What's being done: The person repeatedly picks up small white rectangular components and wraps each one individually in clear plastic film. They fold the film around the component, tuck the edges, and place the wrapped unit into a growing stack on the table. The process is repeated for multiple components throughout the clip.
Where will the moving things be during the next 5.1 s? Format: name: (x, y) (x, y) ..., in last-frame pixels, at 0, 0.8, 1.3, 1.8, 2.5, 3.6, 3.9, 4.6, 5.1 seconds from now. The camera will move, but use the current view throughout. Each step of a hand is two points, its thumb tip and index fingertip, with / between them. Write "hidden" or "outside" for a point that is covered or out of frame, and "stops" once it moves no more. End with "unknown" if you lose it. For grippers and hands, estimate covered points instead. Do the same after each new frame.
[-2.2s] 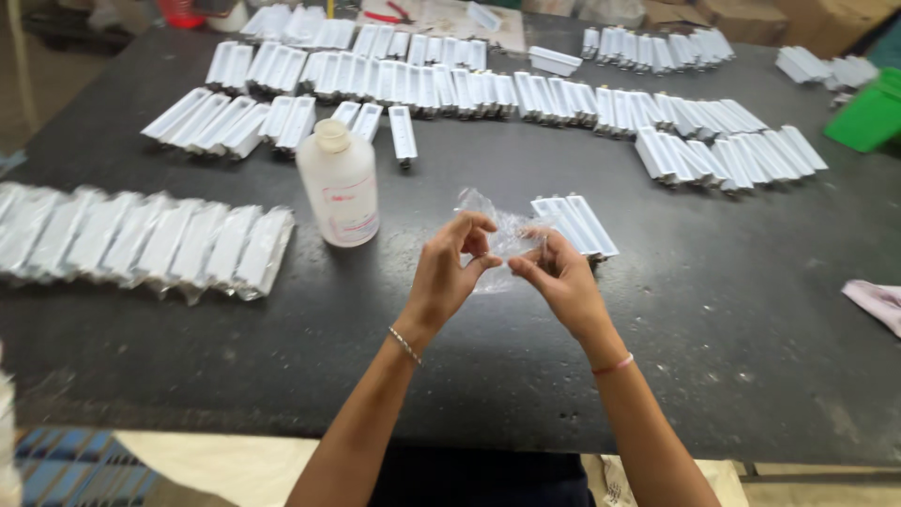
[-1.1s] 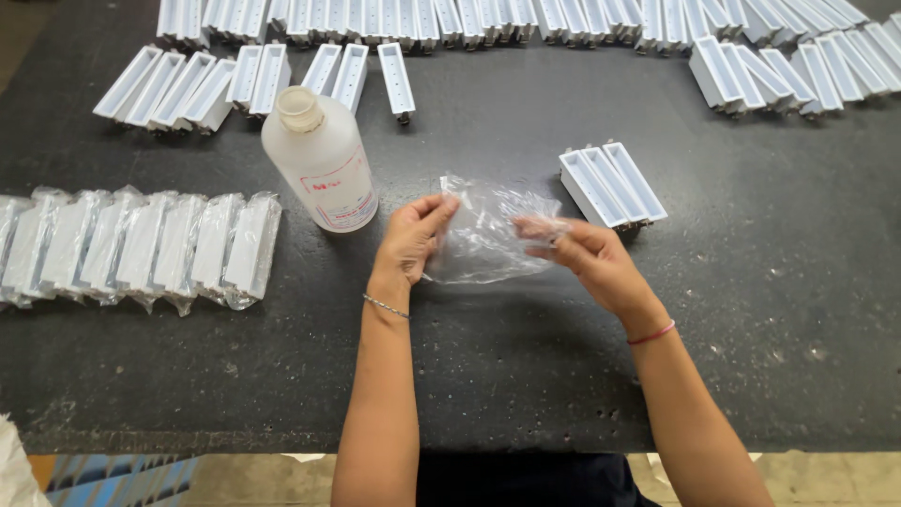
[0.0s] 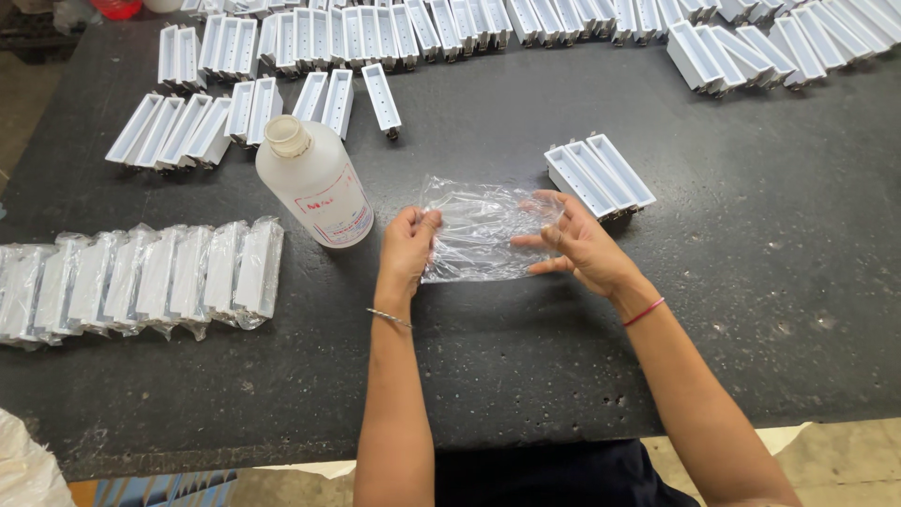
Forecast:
clear plastic bag: (483, 232) (473, 234) (471, 228) (455, 218) (426, 215) (463, 228) (469, 230) (475, 237) (508, 248)
white rectangular component: (577, 183) (577, 183) (577, 183) (577, 183) (535, 207) (494, 225) (493, 222) (486, 227) (502, 258)
left hand: (438, 206)/(438, 222) (416, 209)/(417, 220) (411, 203)/(401, 204) (503, 228)/(503, 210) (475, 228)/(477, 195) (535, 245)/(540, 201) (540, 251)/(543, 200) (545, 252)/(542, 196) (507, 226)/(483, 174)
right hand: (543, 224)/(539, 191) (526, 245)/(530, 196) (523, 253)/(531, 193) (520, 252)/(525, 204) (552, 233)/(562, 225) (544, 230)/(545, 225) (543, 232)/(537, 226) (544, 243)/(544, 238) (563, 228)/(551, 226)

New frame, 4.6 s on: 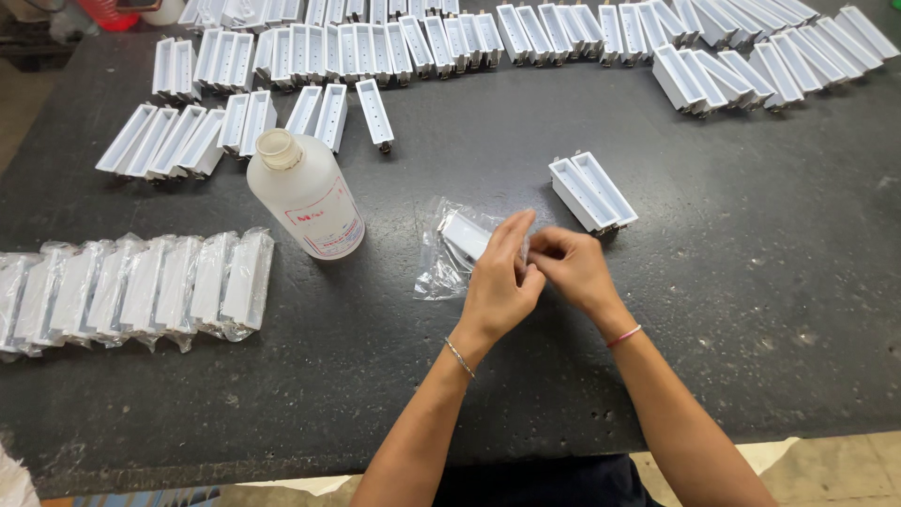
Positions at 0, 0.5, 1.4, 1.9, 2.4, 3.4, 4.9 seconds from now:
clear plastic bag: (462, 251) (495, 262) (476, 307) (483, 268) (497, 249) (509, 265) (530, 250)
white rectangular component: (473, 241) (490, 271) (480, 296) (487, 266) (505, 257) (510, 271) (511, 265)
left hand: (531, 267)/(528, 211) (493, 240)/(470, 189) (499, 270)/(471, 255) (475, 229)/(469, 231) (458, 216)/(437, 203) (506, 254)/(504, 237) (525, 258)/(527, 214)
right hand: (531, 257)/(531, 252) (550, 243)/(537, 240) (510, 288)/(507, 268) (518, 261)/(517, 237) (530, 243)/(517, 229) (526, 258)/(515, 235) (562, 220)/(560, 213)

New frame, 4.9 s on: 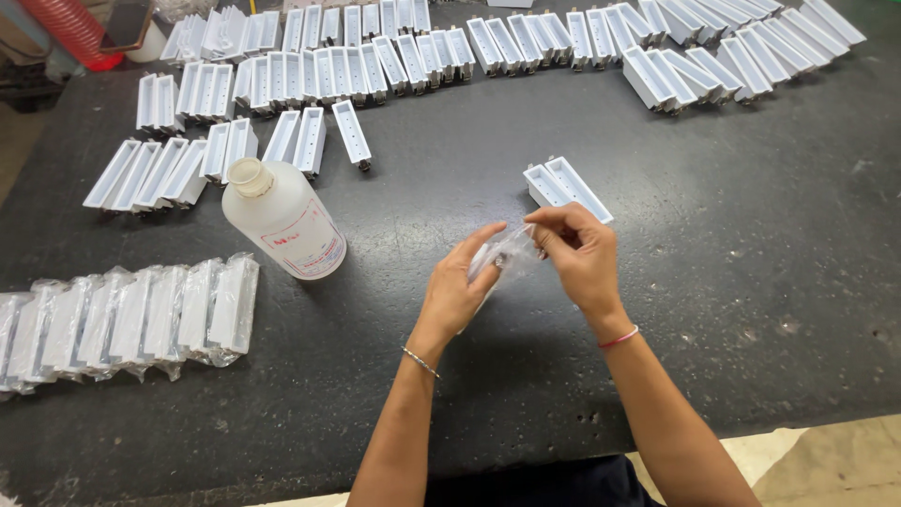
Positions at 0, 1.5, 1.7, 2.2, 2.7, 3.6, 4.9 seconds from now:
white rectangular component: (486, 273) (498, 273) (501, 273) (502, 270) (504, 269) (509, 275) (491, 271)
left hand: (499, 265)/(499, 222) (511, 273)/(505, 238) (512, 273)/(513, 241) (506, 271)/(509, 237) (503, 268)/(506, 239) (510, 271)/(518, 241) (501, 265)/(485, 238)
right hand: (532, 226)/(529, 219) (526, 241)/(515, 235) (527, 243)/(517, 233) (518, 244)/(515, 236) (535, 236)/(512, 236) (523, 241)/(517, 234) (511, 258)/(506, 248)

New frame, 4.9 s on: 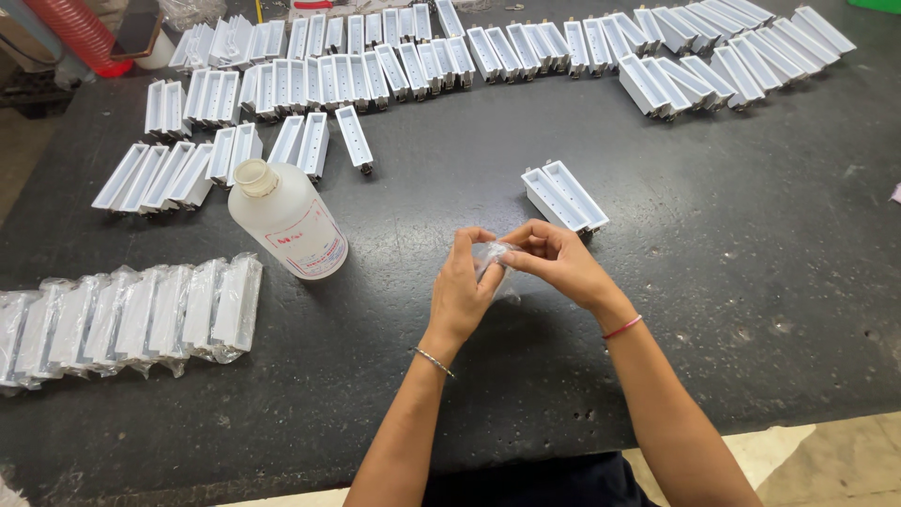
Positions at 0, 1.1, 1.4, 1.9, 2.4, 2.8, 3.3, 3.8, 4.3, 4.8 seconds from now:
clear plastic bag: (491, 262) (493, 265) (486, 283) (416, 298) (289, 282) (253, 289) stops
white rectangular component: (489, 269) (490, 270) (485, 289) (416, 298) (289, 282) (253, 289) stops
left hand: (498, 262)/(483, 236) (501, 258)/(487, 250) (496, 260)/(484, 235) (425, 325)/(396, 289) (299, 300)/(268, 269) (204, 320)/(154, 289) (92, 349)/(36, 327) outside (29, 313)/outside (243, 274)/(184, 259)
right hand: (508, 256)/(503, 246) (513, 249)/(503, 245) (514, 249)/(505, 244) (518, 252)/(509, 243) (510, 264)/(501, 254) (501, 272)/(495, 264) (491, 276)/(485, 270) (476, 275)/(472, 267) stops

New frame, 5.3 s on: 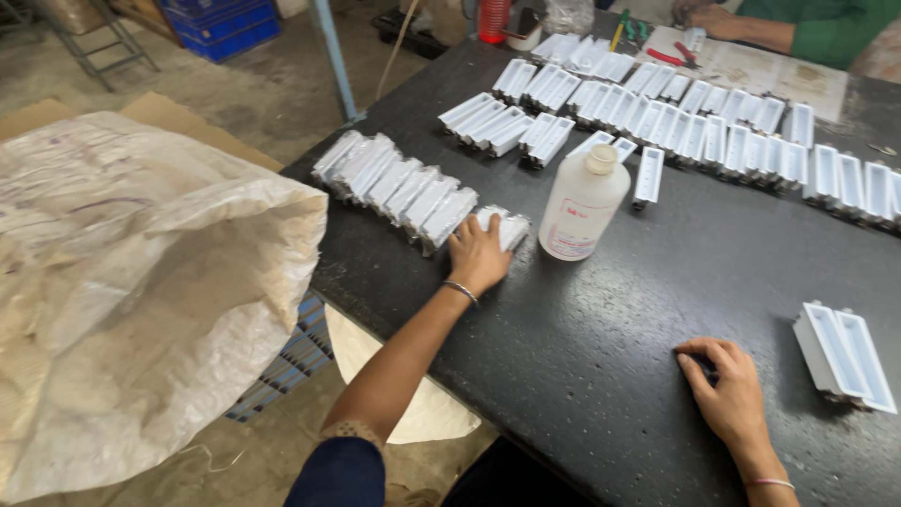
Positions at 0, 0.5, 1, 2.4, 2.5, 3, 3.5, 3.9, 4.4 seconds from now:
clear plastic bag: (507, 237) (514, 245) (514, 245) (414, 174) (414, 175) (403, 177) stops
white rectangular component: (507, 237) (514, 245) (514, 245) (414, 174) (414, 175) (403, 177) stops
plastic-wrapped white component: (486, 225) (493, 233) (497, 233) (392, 161) (392, 162) (381, 164) stops
left hand: (510, 253)/(494, 212) (515, 258)/(498, 218) (512, 272)/(492, 212) (409, 168)/(410, 140) (409, 169)/(407, 141) (399, 159)/(354, 132) (356, 143)/(315, 151) (494, 177)/(459, 150) (647, 259)/(649, 247)

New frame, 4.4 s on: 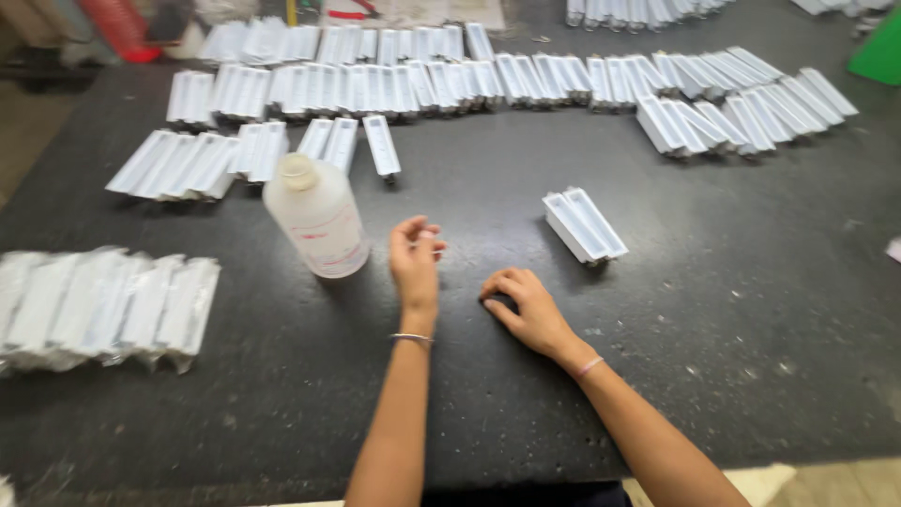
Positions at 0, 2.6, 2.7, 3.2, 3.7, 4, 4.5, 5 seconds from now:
clear plastic bag: hidden hidden outside outside (460, 280) (511, 255) (500, 271) (502, 243)
left hand: (425, 231)/(421, 218) outside outside outside (419, 263)/(433, 255) (478, 233)/(482, 226) (444, 255)/(420, 243) (494, 274)/(488, 237)
right hand: (487, 308)/(486, 301) (494, 266)/(496, 266) (494, 266)/(497, 266) (506, 275)/(501, 270) (510, 288)/(484, 257) (547, 274)/(533, 260) (544, 282)/(537, 284) (535, 232)/(532, 236)

